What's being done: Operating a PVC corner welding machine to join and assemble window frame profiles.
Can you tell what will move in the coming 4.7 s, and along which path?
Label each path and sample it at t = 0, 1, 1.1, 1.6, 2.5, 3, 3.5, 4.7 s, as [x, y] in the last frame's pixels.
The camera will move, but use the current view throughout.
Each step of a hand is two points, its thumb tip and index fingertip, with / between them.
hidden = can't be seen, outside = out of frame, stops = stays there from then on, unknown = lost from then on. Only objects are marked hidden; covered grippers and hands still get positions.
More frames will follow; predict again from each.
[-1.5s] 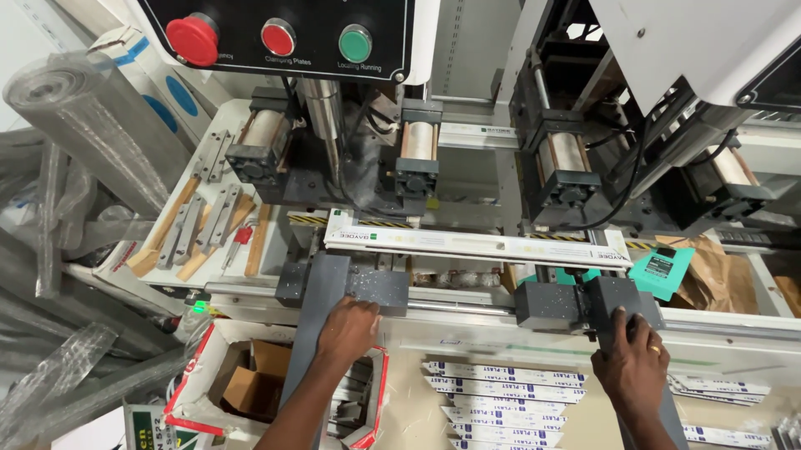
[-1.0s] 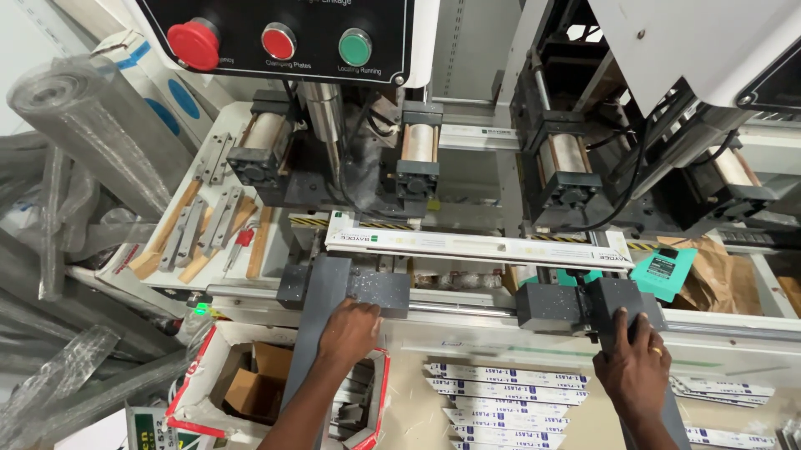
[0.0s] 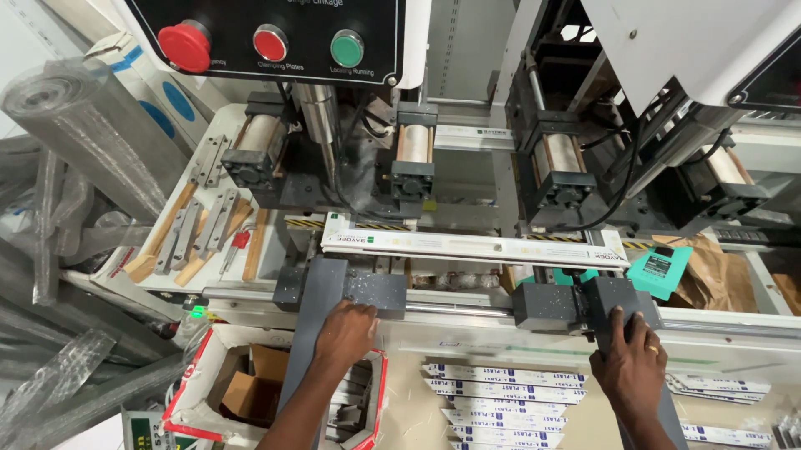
left hand: [376, 321]/[370, 320] [505, 296]/[497, 242] [504, 297]/[497, 242] [530, 272]/[498, 249] [525, 299]/[505, 242] [525, 297]/[503, 245] [525, 302]/[503, 247] [534, 309]/[504, 249]

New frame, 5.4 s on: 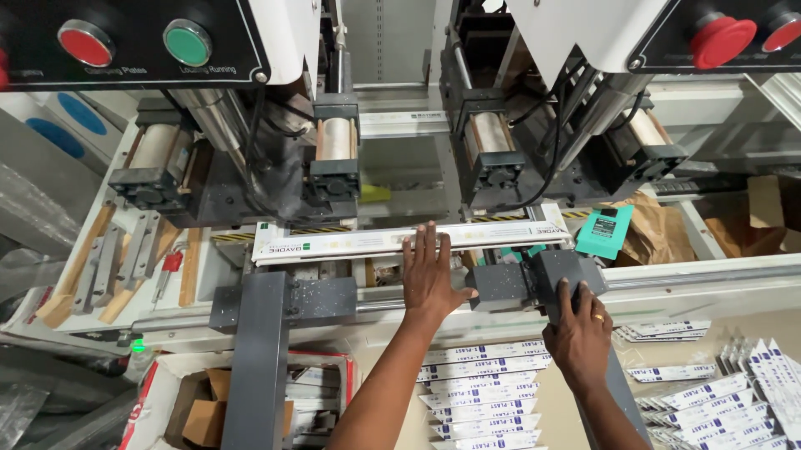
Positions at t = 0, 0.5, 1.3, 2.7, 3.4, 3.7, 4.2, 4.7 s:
left hand: [476, 295]/[442, 232] [474, 294]/[443, 233] [467, 290]/[444, 235] [462, 286]/[444, 234] [439, 265]/[437, 233] [438, 253]/[437, 238] [434, 251]/[430, 234] [429, 254]/[424, 239]

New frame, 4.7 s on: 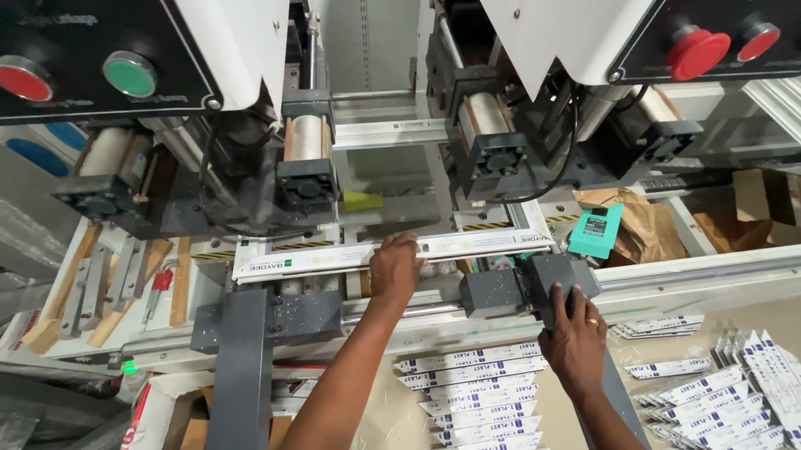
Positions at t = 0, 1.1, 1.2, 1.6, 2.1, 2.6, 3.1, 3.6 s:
left hand: [422, 262]/[416, 248] [415, 257]/[408, 252] [413, 259]/[409, 252] [416, 270]/[410, 269] [391, 243]/[399, 246] [394, 243]/[400, 249] [395, 244]/[400, 248] [393, 240]/[396, 236]

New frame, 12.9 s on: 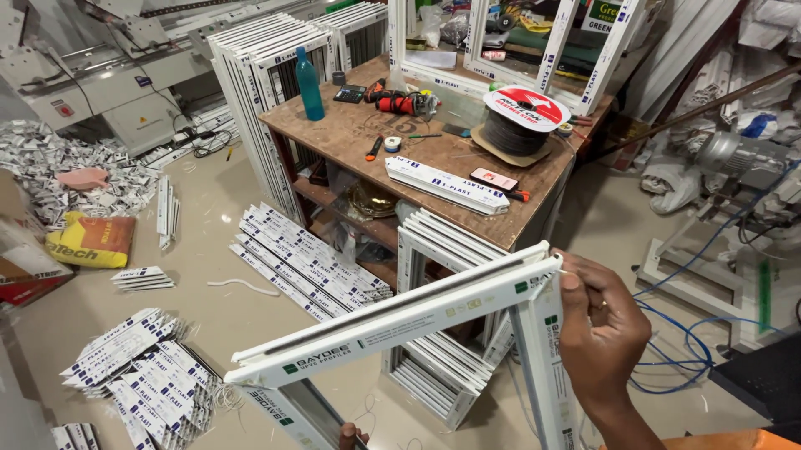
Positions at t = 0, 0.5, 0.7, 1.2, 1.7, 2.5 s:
white welded PVC window frame: [432, 419] [425, 416] [422, 416] [463, 406] [427, 378] [412, 355]
right hand: [566, 278]/[564, 266] [603, 246]/[597, 216] [552, 274]/[537, 252] [535, 384]/[517, 301] [442, 378]/[456, 342] [414, 362]/[424, 347]

